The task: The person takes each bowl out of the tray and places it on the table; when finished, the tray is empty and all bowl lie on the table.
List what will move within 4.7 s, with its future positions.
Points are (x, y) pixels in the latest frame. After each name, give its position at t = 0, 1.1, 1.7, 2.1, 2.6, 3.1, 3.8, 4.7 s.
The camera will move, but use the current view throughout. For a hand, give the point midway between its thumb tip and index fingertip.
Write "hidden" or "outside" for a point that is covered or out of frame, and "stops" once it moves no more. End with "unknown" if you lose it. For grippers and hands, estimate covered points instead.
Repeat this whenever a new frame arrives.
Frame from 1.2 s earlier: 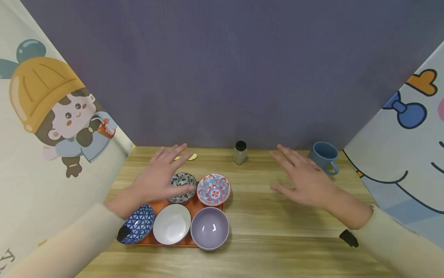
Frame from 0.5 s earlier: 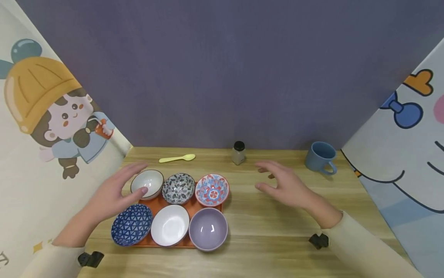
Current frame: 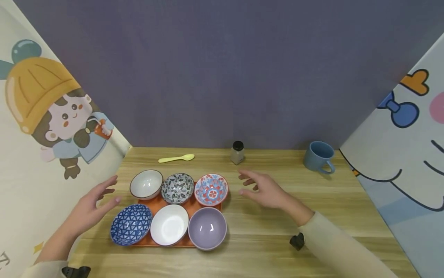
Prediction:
red and blue floral bowl: (211, 190) (211, 190) (211, 190) (211, 190) (211, 190) (212, 190) (211, 191) (230, 183)
left hand: (118, 189) (126, 197) stops
right hand: (240, 182) (227, 188) (226, 187) (225, 188) (225, 187) (224, 187) (225, 187) (246, 179)

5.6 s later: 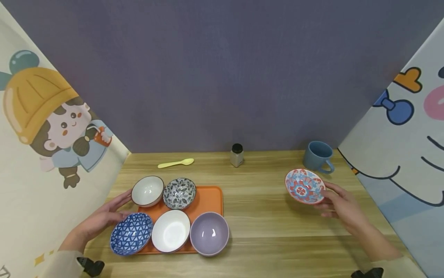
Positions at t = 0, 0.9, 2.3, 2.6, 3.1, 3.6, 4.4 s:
red and blue floral bowl: (305, 187) (342, 191) (353, 202) stops
right hand: (325, 187) (363, 194) (378, 209) (378, 210) (387, 205) (345, 174) (236, 177)

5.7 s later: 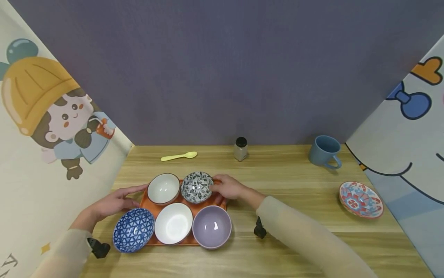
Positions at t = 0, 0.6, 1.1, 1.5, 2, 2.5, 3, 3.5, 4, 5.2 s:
black and white leaf-patterned bowl: (197, 188) (197, 188) (200, 183) (213, 179) (256, 177) (291, 192) (304, 199) (314, 202) (318, 202) (318, 202)
right hand: (210, 185) (212, 184) (216, 179) (230, 176) (275, 175) (312, 193) (325, 206) (338, 213) (341, 214) (334, 199)

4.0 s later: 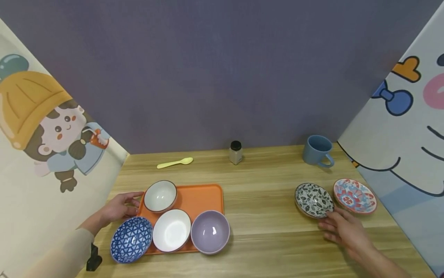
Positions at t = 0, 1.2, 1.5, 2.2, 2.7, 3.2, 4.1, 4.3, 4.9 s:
right hand: (337, 211) (329, 196) (294, 177) (209, 175) (187, 186) (177, 191) (174, 194) stops

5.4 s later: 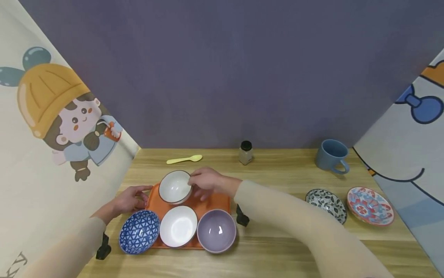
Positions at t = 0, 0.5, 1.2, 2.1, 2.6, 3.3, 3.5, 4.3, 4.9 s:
off-white bowl with dark rim: (176, 187) (206, 182) (250, 200) (277, 209) (281, 209) stops
right hand: (188, 182) (222, 178) (268, 201) (295, 216) (299, 217) (300, 217) (296, 222) (262, 221) (232, 219)

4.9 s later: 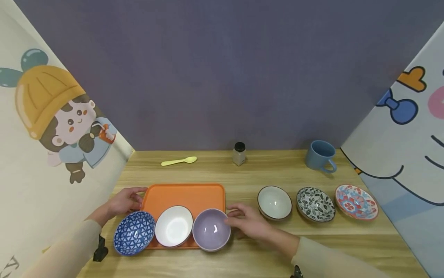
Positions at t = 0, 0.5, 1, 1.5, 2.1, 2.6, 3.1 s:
purple bowl: (212, 230) (211, 230) (212, 230) (212, 230) (213, 229) (224, 222) (268, 211)
right hand: (227, 217) (225, 220) (224, 224) (225, 223) (227, 222) (240, 216) (287, 207)

